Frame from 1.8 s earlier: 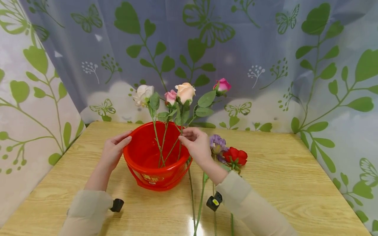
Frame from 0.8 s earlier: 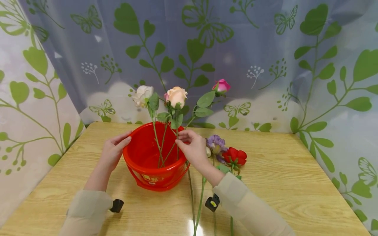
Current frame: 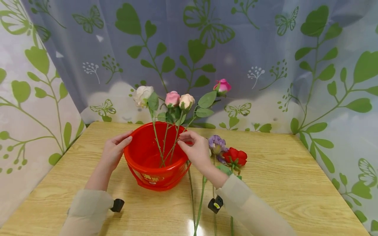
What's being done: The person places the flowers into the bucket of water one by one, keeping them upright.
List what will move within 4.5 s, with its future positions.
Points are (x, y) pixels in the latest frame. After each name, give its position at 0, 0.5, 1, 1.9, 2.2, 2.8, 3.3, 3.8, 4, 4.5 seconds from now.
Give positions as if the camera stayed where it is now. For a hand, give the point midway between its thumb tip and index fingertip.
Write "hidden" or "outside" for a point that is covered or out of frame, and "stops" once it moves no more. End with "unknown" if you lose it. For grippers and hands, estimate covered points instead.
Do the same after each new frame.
red rose: (233, 173) (233, 173) (233, 173) (233, 173) (233, 173) (233, 173) (233, 173) (229, 184) stops
right hand: (179, 138) (193, 142) (208, 152) (226, 176) (228, 185) (231, 197) stops

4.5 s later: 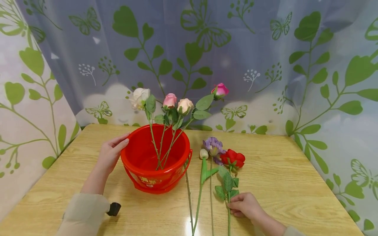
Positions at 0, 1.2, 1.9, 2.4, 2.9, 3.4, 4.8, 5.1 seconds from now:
red rose: (229, 184) (238, 176) (239, 167) (238, 153) (231, 142) (226, 129) (207, 105) (202, 104)
right hand: (226, 201) (232, 191) (232, 182) (231, 171) (224, 160) (218, 148) (199, 120) (191, 120)

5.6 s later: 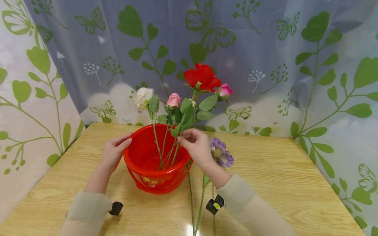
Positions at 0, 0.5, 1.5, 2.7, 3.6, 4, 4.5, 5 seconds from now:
red rose: (188, 115) (176, 122) (162, 134) (154, 133) stops
purple iris: (215, 164) (215, 164) (215, 164) (215, 164) (215, 164) (215, 164) (215, 164) (213, 177)
right hand: (180, 136) (173, 145) (170, 148) (205, 162) (216, 174) (215, 178) (214, 180) (212, 181)

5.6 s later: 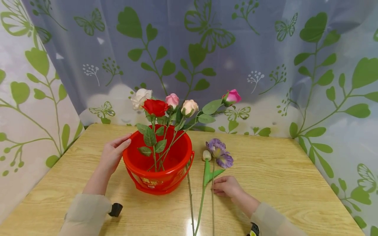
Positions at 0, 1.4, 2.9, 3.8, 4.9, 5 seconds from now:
purple iris: (213, 176) (233, 157) (229, 110) (213, 108) (178, 128) (177, 128)
right hand: (212, 181) (226, 164) (219, 121) (201, 119) (175, 143) (174, 144)

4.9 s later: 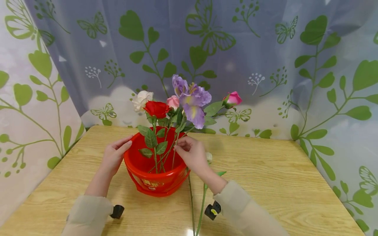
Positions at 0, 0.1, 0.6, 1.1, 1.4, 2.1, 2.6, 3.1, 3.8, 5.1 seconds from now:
right hand: (176, 144) (175, 145) (171, 147) (171, 147) (177, 147) (197, 156) (206, 166) (208, 176) (207, 189) (203, 188)

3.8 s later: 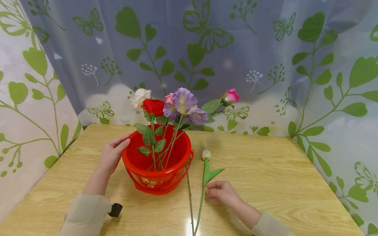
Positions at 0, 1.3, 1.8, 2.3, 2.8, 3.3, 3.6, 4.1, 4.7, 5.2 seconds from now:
white tulip: (203, 187) (203, 187) (206, 186) (212, 179) (219, 172) (221, 168) (223, 164) (224, 152) (217, 135) (214, 118)
right hand: (206, 186) (202, 185) (204, 183) (210, 177) (215, 171) (218, 169) (219, 166) (220, 155) (212, 139) (210, 123)

